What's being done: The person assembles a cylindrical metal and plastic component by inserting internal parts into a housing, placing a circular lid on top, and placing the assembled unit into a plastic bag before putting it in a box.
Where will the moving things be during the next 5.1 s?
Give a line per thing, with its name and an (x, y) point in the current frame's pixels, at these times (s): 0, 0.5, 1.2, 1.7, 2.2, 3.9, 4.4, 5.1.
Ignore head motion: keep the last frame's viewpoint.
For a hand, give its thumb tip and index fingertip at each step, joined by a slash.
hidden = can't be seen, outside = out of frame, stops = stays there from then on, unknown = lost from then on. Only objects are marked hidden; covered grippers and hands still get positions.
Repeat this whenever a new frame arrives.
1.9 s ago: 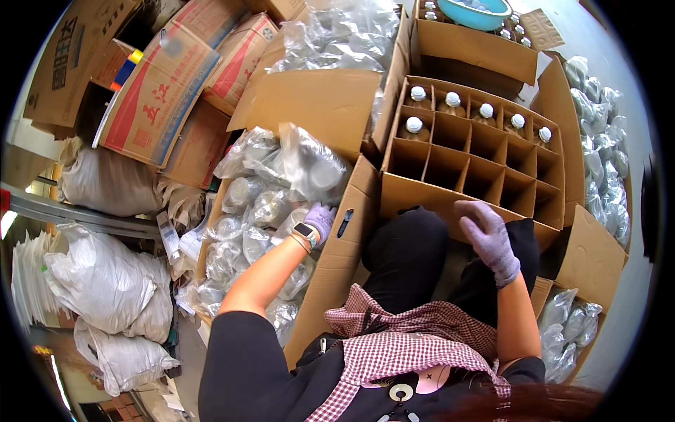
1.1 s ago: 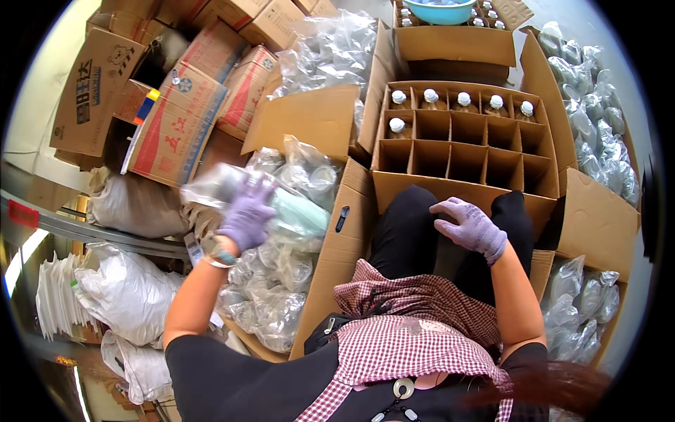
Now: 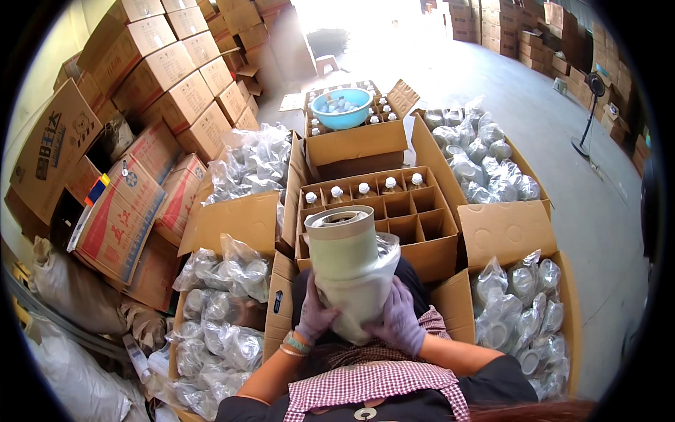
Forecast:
green thermos housing: (348, 269) (347, 271) (350, 289) (345, 288) (335, 266) stops
gray round lid: (340, 219) (334, 223) (338, 240) (324, 236) (287, 207) (308, 229) (222, 236) (230, 249)
silver glass thermos liner: (314, 224) (314, 224) (314, 224) (314, 224) (314, 224) (314, 224) (315, 225) (301, 163)
clear plastic bag: (359, 290) (347, 309) (362, 319) (361, 329) (363, 335) stops
left hand: (348, 312)/(323, 269) (275, 213)/(305, 212) (298, 274)/(293, 236) (315, 317)/(277, 233) (270, 217)/(281, 210) (322, 240)/(315, 220) (229, 234)/(236, 226) (248, 235)/(254, 214)
right hand: (366, 318)/(380, 284) (353, 263)/(351, 230) (367, 220)/(354, 207) (377, 230)/(346, 199) (296, 228)/(296, 188) (307, 218)/(297, 227) (311, 211)/(314, 220) (300, 147)/(307, 138)

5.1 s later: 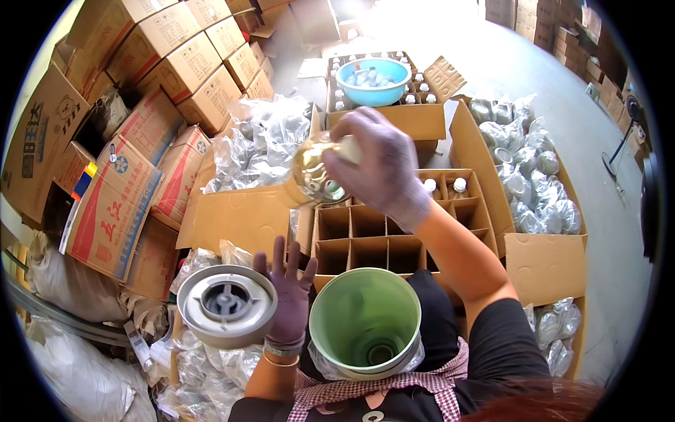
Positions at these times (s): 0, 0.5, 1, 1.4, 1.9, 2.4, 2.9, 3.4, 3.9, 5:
green thermos housing: (366, 323) (372, 363) (379, 325) (380, 334) (378, 334) (375, 329) (375, 337) (369, 344) (383, 336) (396, 336)
gray round lid: (227, 304) (281, 412) (293, 324) (294, 334) (298, 286) (378, 286) (375, 299) (370, 305) (379, 297) (405, 295)
silver glass thermos liner: (325, 169) (369, 284) (363, 265) (369, 293) (370, 286) hidden hidden hidden hidden hidden
clear plastic bag: (369, 372) (381, 366) (377, 349) (380, 361) (374, 359) (366, 353) (366, 359) (363, 365) (376, 362) (387, 357)
left hand: (250, 282)/(257, 251) (305, 366)/(327, 329) (312, 302)/(350, 275) (325, 321)/(356, 291) (296, 295)/(308, 269) (356, 326)/(355, 275) (382, 342)/(371, 305) (296, 274)/(335, 283) (380, 311)/(369, 309) (403, 305)/(384, 305)
right hand: (330, 159)/(341, 144) (392, 358)/(412, 253) (366, 290)/(360, 257) (385, 316)/(352, 291) (366, 298)/(370, 275) (406, 307)/(397, 263) (420, 277)/(392, 278) (432, 295)/(410, 278) (412, 266)/(403, 283) (447, 295)/(428, 275)

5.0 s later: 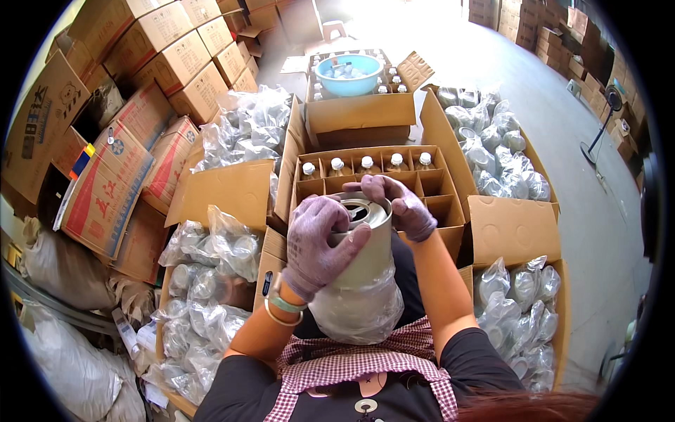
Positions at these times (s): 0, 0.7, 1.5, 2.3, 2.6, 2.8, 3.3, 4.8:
green thermos housing: (359, 274) (363, 345) (320, 349) (276, 319) (302, 272) (301, 269) (305, 270) (247, 278)
gray round lid: (354, 216) (372, 326) (320, 340) (217, 319) (269, 231) (269, 221) (275, 218) (286, 248)
clear plastic bag: (359, 313) (343, 366) (317, 322) (264, 317) (290, 255) (291, 251) (300, 253) (258, 273)
left hand: (353, 224)/(338, 228) (363, 265)/(378, 260) (244, 333)/(249, 320) (208, 292)/(218, 280) (206, 210)/(223, 201) (220, 189)/(244, 181) (236, 196)/(255, 192) (190, 301)/(208, 291)
right hand: (390, 210)/(375, 202) (371, 330)/(400, 305) (434, 277)/(421, 272) (328, 325)/(337, 262) (342, 239)/(340, 221) (334, 255)/(332, 214) (336, 238)/(337, 231) (274, 281)/(250, 222)

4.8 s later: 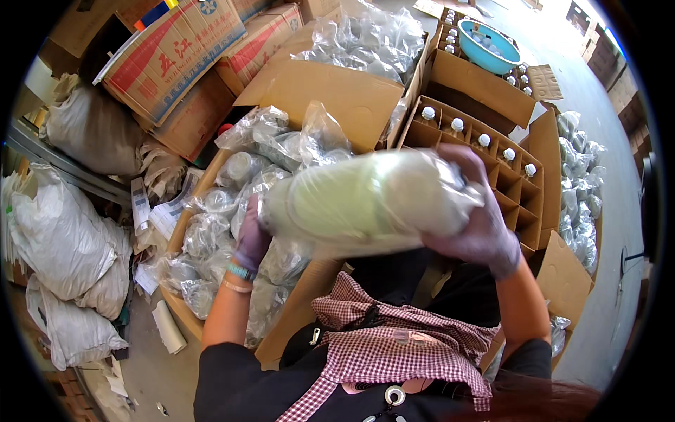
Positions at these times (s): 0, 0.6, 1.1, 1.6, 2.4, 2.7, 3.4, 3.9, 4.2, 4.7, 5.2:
green thermos housing: (353, 203) (268, 193) (270, 190) hidden hidden hidden hidden hidden hidden hidden hidden
clear plastic bag: (369, 203) (268, 190) (270, 190) hidden hidden hidden hidden hidden hidden hidden hidden
pink thermos housing: hidden hidden hidden (240, 169) (448, 248) (443, 237) (487, 270) (513, 254) (524, 227) stops
gray round lid: hidden hidden hidden hidden (468, 187) (454, 185) (488, 214) (513, 193) (502, 138) (457, 111) (445, 135)
clear plastic bag: hidden hidden hidden (221, 173) (433, 201) (411, 269) (458, 296) (448, 278) stops
left hand: (256, 196)/(282, 193) (257, 187)/(269, 189) (309, 201)/(306, 192) (191, 177)/(188, 157) (420, 248)/(431, 212) (398, 279)/(409, 246) (500, 348)/(537, 326) (478, 235)/(459, 141) (484, 163)/(474, 120) (455, 138)/(455, 123) (453, 162)/(448, 124)
right hand: (427, 234)/(437, 154) (296, 231)/(271, 209) (300, 233)/(287, 221) (310, 255)/(295, 227) (443, 285)/(505, 243) (434, 321)/(463, 285) (508, 175)/(496, 163) (543, 241)/(544, 190) (545, 160)/(539, 116) (453, 126)/(468, 100) (444, 131)/(433, 125)

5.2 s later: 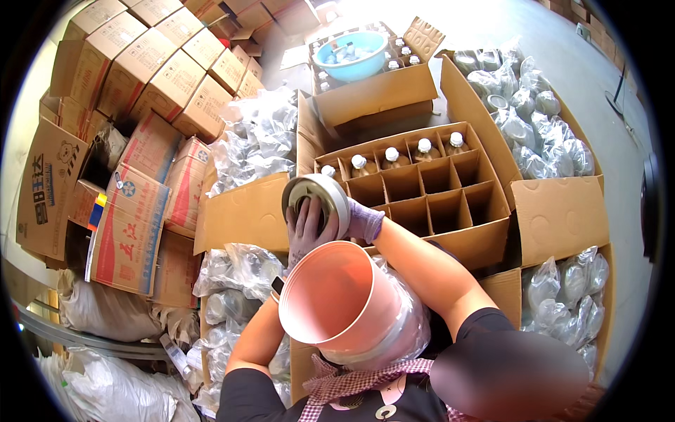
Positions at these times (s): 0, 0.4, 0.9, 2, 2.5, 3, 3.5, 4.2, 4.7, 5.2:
pink thermos housing: (343, 304) (343, 304) (343, 304) (343, 304) (353, 322) (343, 327) (353, 329) (378, 330) (383, 330) (376, 313)
gray round lid: (315, 207) (318, 216) (326, 208) (202, 270) (285, 343) (269, 321) (265, 323) (304, 308) (302, 301) (343, 243)
silver glass thermos liner: (457, 145) (457, 145) (457, 145) (313, 117) (336, 229) (345, 252) (356, 256) (366, 252) (366, 257) (367, 267)
clear plastic bag: (388, 332) (388, 332) (388, 332) (388, 332) (388, 333) (380, 337) (380, 340) (388, 349) (387, 355) (380, 354)
left hand: (325, 234)/(310, 197) (339, 232)/(317, 200) (331, 229)/(329, 198) (222, 232)/(216, 189) (259, 289)/(272, 236) (280, 302)/(309, 259) (295, 306)/(323, 266) (321, 292)/(341, 259) (347, 292)/(342, 268) (337, 263)/(306, 215)
right hand: (316, 201)/(309, 200) (316, 203)/(309, 213) (321, 190)/(314, 209) (400, 133)/(417, 89) (372, 242)/(373, 206) (350, 255)/(335, 241) (370, 276)/(328, 253) (352, 252)/(373, 236) (378, 256)/(381, 243) (363, 220)/(346, 178)

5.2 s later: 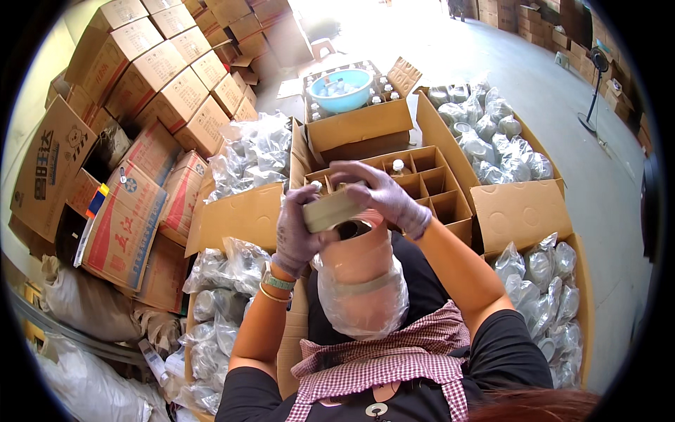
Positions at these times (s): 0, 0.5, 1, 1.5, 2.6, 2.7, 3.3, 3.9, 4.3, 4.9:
pink thermos housing: (359, 266) (358, 273) (363, 263) (361, 263) (356, 267) (360, 269) (347, 282) (364, 268) (357, 265) (378, 270)
gray round lid: (333, 209) (344, 223) (343, 216) (345, 216) (340, 223) (342, 224) (325, 234) (343, 224) (343, 215) (356, 219)
clear plastic bag: (364, 304) (365, 307) (367, 299) (365, 300) (363, 299) (366, 299) (362, 311) (376, 305) (367, 306) (382, 307)
left hand: (329, 222)/(307, 190) (343, 247)/(335, 229) (360, 224)/(346, 214) (345, 224)/(337, 221) (342, 220)/(335, 224) (350, 223)/(343, 221) (293, 206)/(310, 221) (341, 231)/(335, 230) (297, 202)/(320, 218) (365, 226)/(355, 224)
right hand: (349, 186)/(336, 167) (360, 232)/(354, 218) (364, 185)/(352, 206) (360, 189)/(352, 204) (352, 191)/(345, 214) (352, 193)/(343, 214) (345, 215)/(340, 204) (360, 195)/(361, 213) (362, 215)/(359, 211) (373, 193)/(371, 209)

